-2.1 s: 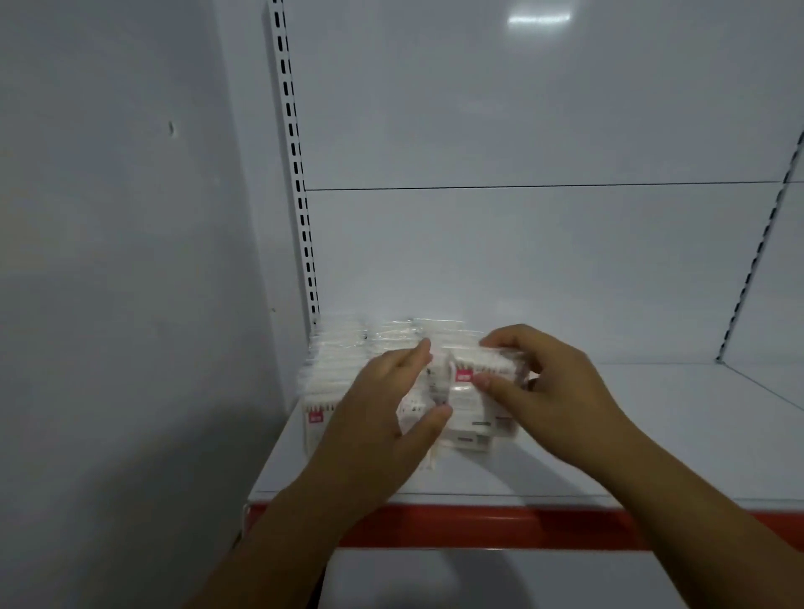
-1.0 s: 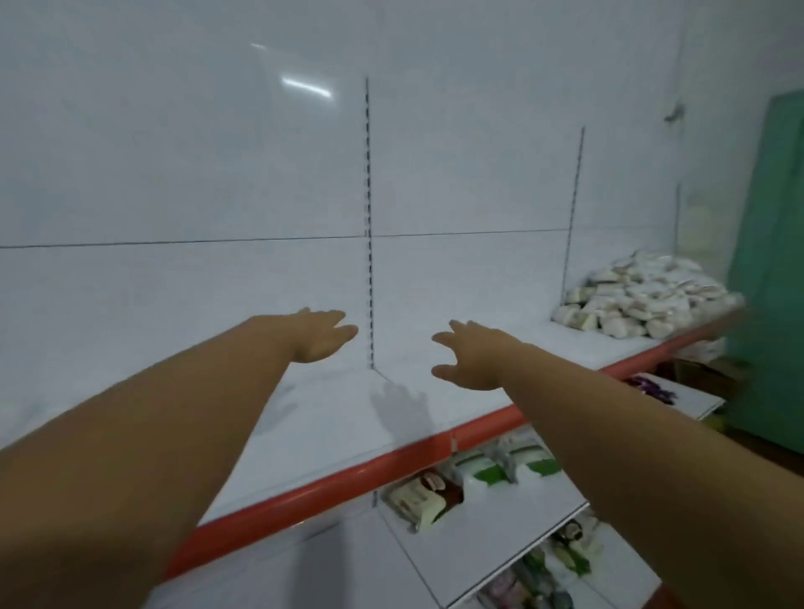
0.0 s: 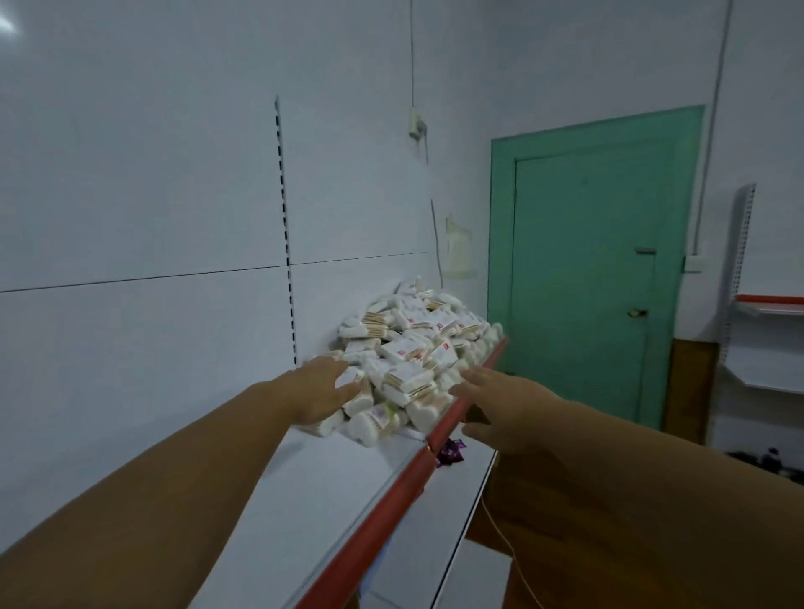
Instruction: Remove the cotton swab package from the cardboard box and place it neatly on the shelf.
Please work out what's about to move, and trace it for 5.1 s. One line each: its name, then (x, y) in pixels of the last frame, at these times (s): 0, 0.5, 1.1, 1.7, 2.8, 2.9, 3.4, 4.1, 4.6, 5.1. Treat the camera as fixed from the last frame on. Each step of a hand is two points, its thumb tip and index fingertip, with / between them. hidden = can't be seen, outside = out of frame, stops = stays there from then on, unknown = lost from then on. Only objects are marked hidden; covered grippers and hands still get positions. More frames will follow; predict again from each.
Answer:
cotton swab pack with pink logo: hidden (368, 357) (357, 357) (336, 349) (276, 327) (269, 333) (254, 340) hidden hidden hidden
cotton swab pack with pink logo: hidden (402, 377) (403, 392) (400, 337) (296, 344) (291, 349) (271, 355) hidden hidden hidden
cotton swab pack with pink logo: hidden hidden hidden hidden (336, 380) (338, 360) (323, 316) hidden hidden hidden
left hand: (360, 382)/(351, 364) (378, 360)/(385, 372) (361, 350)/(362, 350) (328, 341)/(335, 336) (292, 330)/(295, 327) (291, 332)/(287, 332) (267, 335)/(262, 347) unknown
right hand: (460, 424)/(442, 380) (415, 384)/(404, 364) (406, 374)/(411, 365) (405, 330)/(409, 308) (344, 376)/(333, 367) (351, 357)/(340, 345) (333, 321)/(326, 313) unknown

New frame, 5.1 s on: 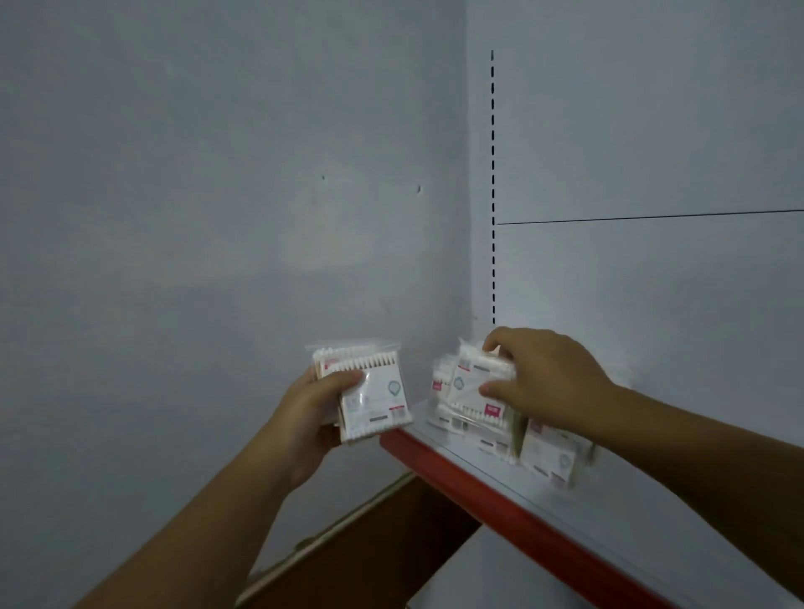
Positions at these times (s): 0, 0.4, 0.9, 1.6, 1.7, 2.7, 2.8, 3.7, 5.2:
cotton swab pack with pink logo: (332, 364) (353, 356) (405, 365) (462, 377) (489, 375) (544, 462) stops
cotton swab pack with pink logo: (373, 396) (377, 391) (446, 387) (484, 433) stops
cotton swab pack with pink logo: (484, 389) (433, 410) hidden hidden hidden (436, 413) stops
left hand: (363, 382)/(367, 363) (361, 375)/(383, 367) (406, 346)/(438, 355) (456, 368)/(483, 355) (477, 372)/(496, 338) (500, 433)/(525, 361) (553, 399)/(567, 343) unknown
right hand: (471, 387)/(479, 353) (432, 406)/(447, 377) (426, 383)/(441, 352) (450, 360)/(474, 322) (481, 366)/(492, 333) (527, 413)/(563, 360) (623, 422)/(661, 367) unknown

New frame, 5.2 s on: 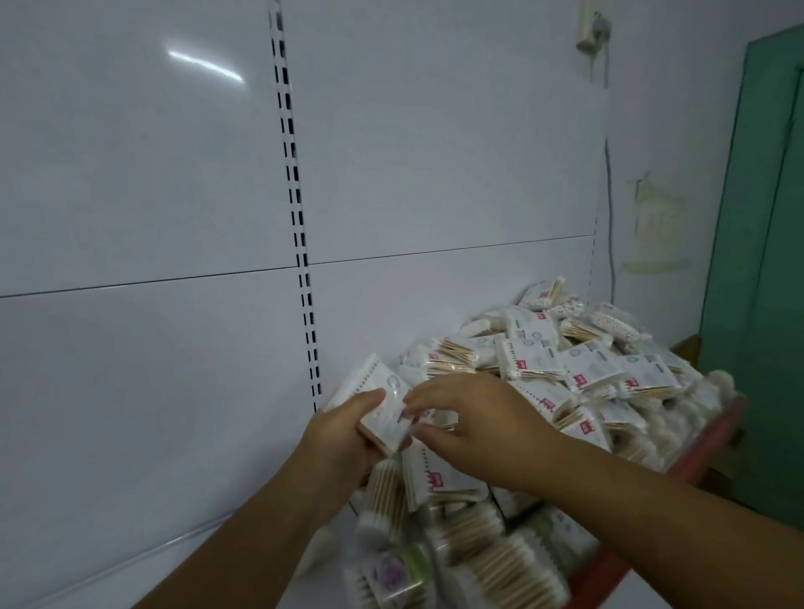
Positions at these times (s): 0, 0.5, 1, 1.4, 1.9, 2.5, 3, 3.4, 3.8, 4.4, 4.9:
cotton swab pack with pink logo: (377, 402) (329, 393) (300, 383) (279, 376) (298, 396) (63, 554) hidden hidden hidden hidden hidden
cotton swab pack with pink logo: (441, 475) (419, 460) (338, 386) (314, 373) (341, 397) (144, 563) hidden hidden hidden hidden hidden
cotton swab pack with pink logo: hidden (403, 409) (388, 415) (407, 413) (423, 428) (218, 499) hidden hidden hidden hidden hidden
left hand: (386, 395)/(397, 384) (334, 391)/(338, 389) (327, 384)/(340, 376) (303, 370)/(309, 359) (330, 388)/(331, 375) (131, 525)/(165, 504) unknown
right hand: (408, 423)/(399, 403) (430, 479)/(432, 472) (380, 430)/(373, 410) (412, 423)/(418, 393) (447, 420)/(430, 420) (218, 449)/(161, 404) unknown

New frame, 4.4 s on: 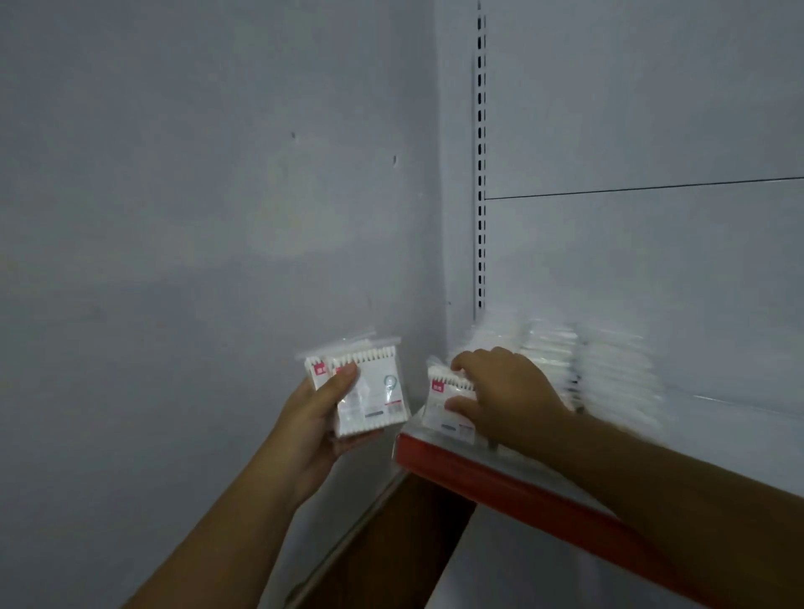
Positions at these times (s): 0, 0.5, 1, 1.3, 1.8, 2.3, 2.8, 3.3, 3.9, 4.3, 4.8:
cotton swab pack with pink logo: (322, 373) (368, 357) (413, 343) (436, 336) (468, 360) (607, 427) (598, 465) (597, 467) hidden hidden hidden
cotton swab pack with pink logo: (367, 389) (401, 378) (450, 367) (525, 416) (522, 440) (534, 442) (534, 442) (534, 442) hidden hidden hidden
cotton swab pack with pink logo: (452, 404) (461, 412) (435, 403) (435, 403) (435, 403) (435, 403) (435, 403) (435, 403) hidden hidden hidden
left hand: (356, 375)/(364, 359) (391, 362)/(409, 358) (442, 342)/(464, 337) (421, 306)/(452, 321) (455, 341)/(494, 348) (575, 450)/(581, 359) (555, 470)/(573, 374) (558, 469)/(576, 376) outside unknown
right hand: (437, 399)/(446, 365) (454, 411)/(464, 374) (440, 359)/(466, 316) (516, 424)/(543, 379) (509, 441)/(540, 403) (615, 426)/(618, 383) (574, 479)/(593, 384) (575, 481)/(589, 389) outside unknown

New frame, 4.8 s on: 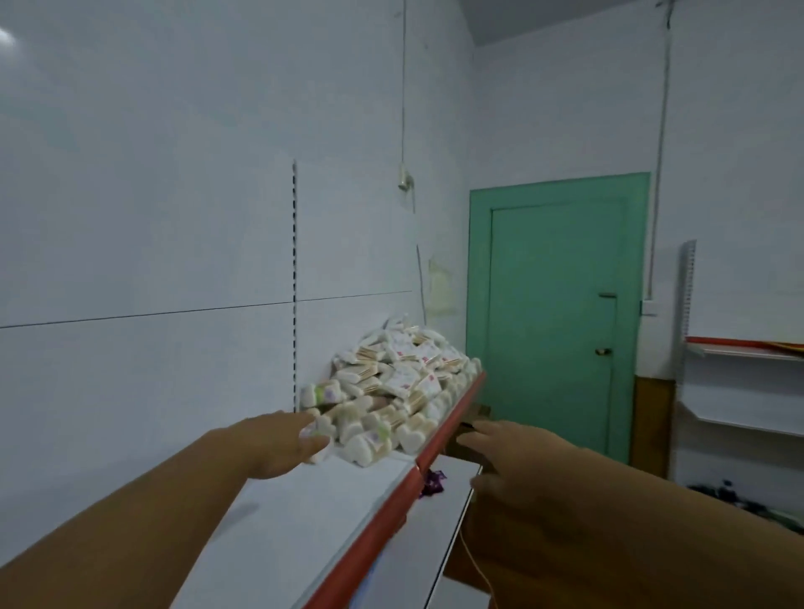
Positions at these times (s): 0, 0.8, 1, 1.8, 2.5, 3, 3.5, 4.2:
cotton swab pack with pink logo: hidden hidden hidden (416, 309) (381, 317) (395, 315) (386, 318) outside
cotton swab pack with pink logo: hidden hidden hidden hidden (400, 334) (397, 329) (387, 329) (265, 549)
cotton swab pack with pink logo: hidden hidden hidden hidden hidden (418, 334) (419, 316) (270, 498)
left hand: (330, 434)/(317, 411) (406, 352)/(393, 342) (407, 342)/(396, 330) (413, 303)/(410, 319) (377, 319)/(369, 318) (400, 327)/(392, 326) (390, 327)/(380, 328) (298, 531)/(221, 555)
right hand: (461, 478)/(443, 430) (480, 378)/(466, 367) (453, 367)/(442, 358) (408, 326)/(405, 318) (400, 338)/(398, 325) (418, 337)/(407, 326) (416, 320)/(411, 295) (257, 479)/(244, 481)

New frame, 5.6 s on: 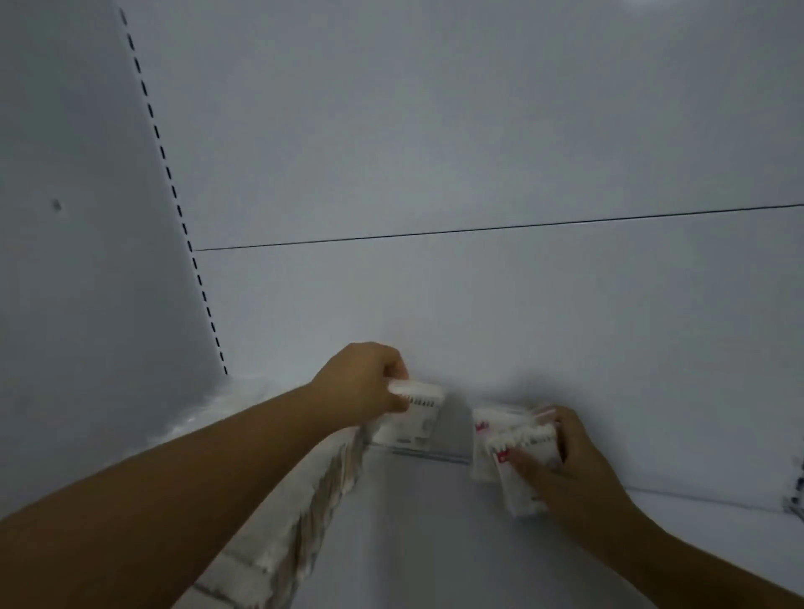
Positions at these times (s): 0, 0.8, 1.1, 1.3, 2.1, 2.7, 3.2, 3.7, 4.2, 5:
cotton swab pack with pink logo: (410, 414) (397, 432) (399, 453) (399, 453) (399, 453) hidden hidden hidden hidden hidden
cotton swab pack with pink logo: (495, 429) (430, 445) (448, 448) (447, 447) (445, 442) (482, 484) hidden hidden hidden hidden
cotton swab pack with pink logo: (528, 467) (469, 449) (492, 442) (492, 444) (494, 443) (532, 472) hidden hidden hidden hidden
left hand: (407, 404)/(405, 385) (395, 398)/(393, 380) (445, 436)/(448, 401) (437, 419)/(442, 398) (431, 419)/(436, 403) (683, 444)/(641, 372) unknown
right hand: (507, 454)/(526, 429) (478, 435)/(499, 420) (497, 421)/(517, 414) (494, 420)/(505, 414) (513, 421)/(536, 417) outside unknown

